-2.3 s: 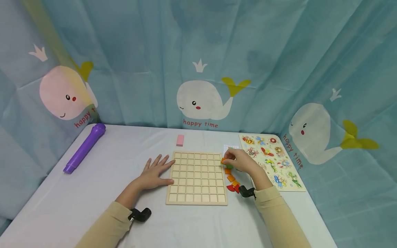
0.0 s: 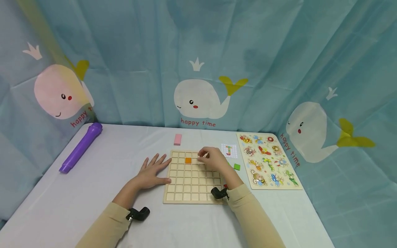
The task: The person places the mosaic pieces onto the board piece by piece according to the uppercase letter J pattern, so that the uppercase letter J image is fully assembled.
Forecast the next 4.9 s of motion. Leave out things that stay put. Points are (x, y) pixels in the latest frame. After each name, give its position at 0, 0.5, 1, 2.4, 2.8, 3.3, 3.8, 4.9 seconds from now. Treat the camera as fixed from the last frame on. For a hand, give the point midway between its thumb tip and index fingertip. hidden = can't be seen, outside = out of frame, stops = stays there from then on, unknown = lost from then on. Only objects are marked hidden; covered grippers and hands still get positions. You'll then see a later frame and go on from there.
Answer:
orange square tile: (226, 170) (226, 170) (226, 170) (206, 158) (202, 160) stops
right hand: (194, 158) (212, 164) (220, 171) (202, 157) (198, 159) (197, 160) (206, 157) (222, 167)

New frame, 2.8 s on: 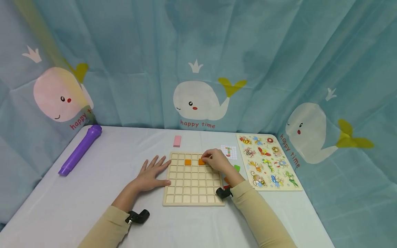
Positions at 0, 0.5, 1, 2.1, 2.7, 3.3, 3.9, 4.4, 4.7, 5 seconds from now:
green square tile: hidden hidden hidden (225, 166) (214, 162) (198, 159) (194, 162) stops
right hand: (197, 161) (197, 162) (206, 159) (221, 169) (211, 162) (195, 159) (190, 162) (196, 158) (204, 159) (213, 163)

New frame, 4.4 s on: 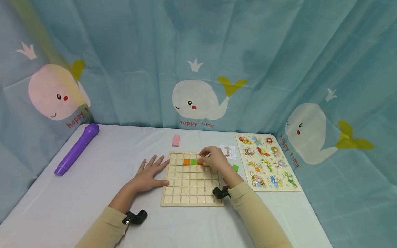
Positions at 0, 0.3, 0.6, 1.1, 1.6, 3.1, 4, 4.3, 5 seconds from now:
orange square tile: (227, 180) (227, 180) (227, 180) (227, 180) (227, 179) (196, 166) (193, 168) stops
right hand: (195, 158) (202, 159) (212, 163) (220, 175) (219, 176) (193, 165) (191, 166) (199, 163) (219, 164)

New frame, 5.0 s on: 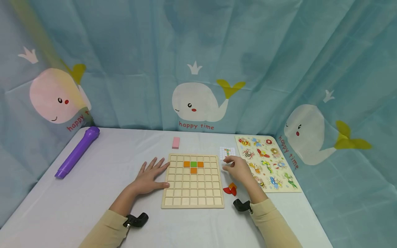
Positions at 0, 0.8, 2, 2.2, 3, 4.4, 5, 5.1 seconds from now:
green square tile: (235, 169) (235, 169) (194, 174) stops
orange square tile: (233, 186) (233, 186) hidden hidden hidden (231, 180) (215, 173) (210, 174)
right hand: (219, 166) (229, 170) (191, 174) (189, 175) (205, 170) (227, 182) (212, 174) (207, 174)

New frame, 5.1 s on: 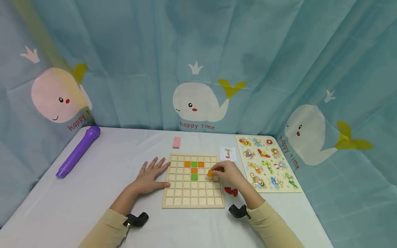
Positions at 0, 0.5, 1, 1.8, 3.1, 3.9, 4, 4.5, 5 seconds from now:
orange square tile: (211, 174) (197, 181) (194, 184) stops
red quarter-circle tile: (235, 193) (235, 193) (235, 193) (235, 193) (216, 183) (194, 192) stops
right hand: (208, 174) (193, 181) (191, 184) (222, 182) (211, 184) (190, 193) (190, 192) (201, 184) (218, 186)

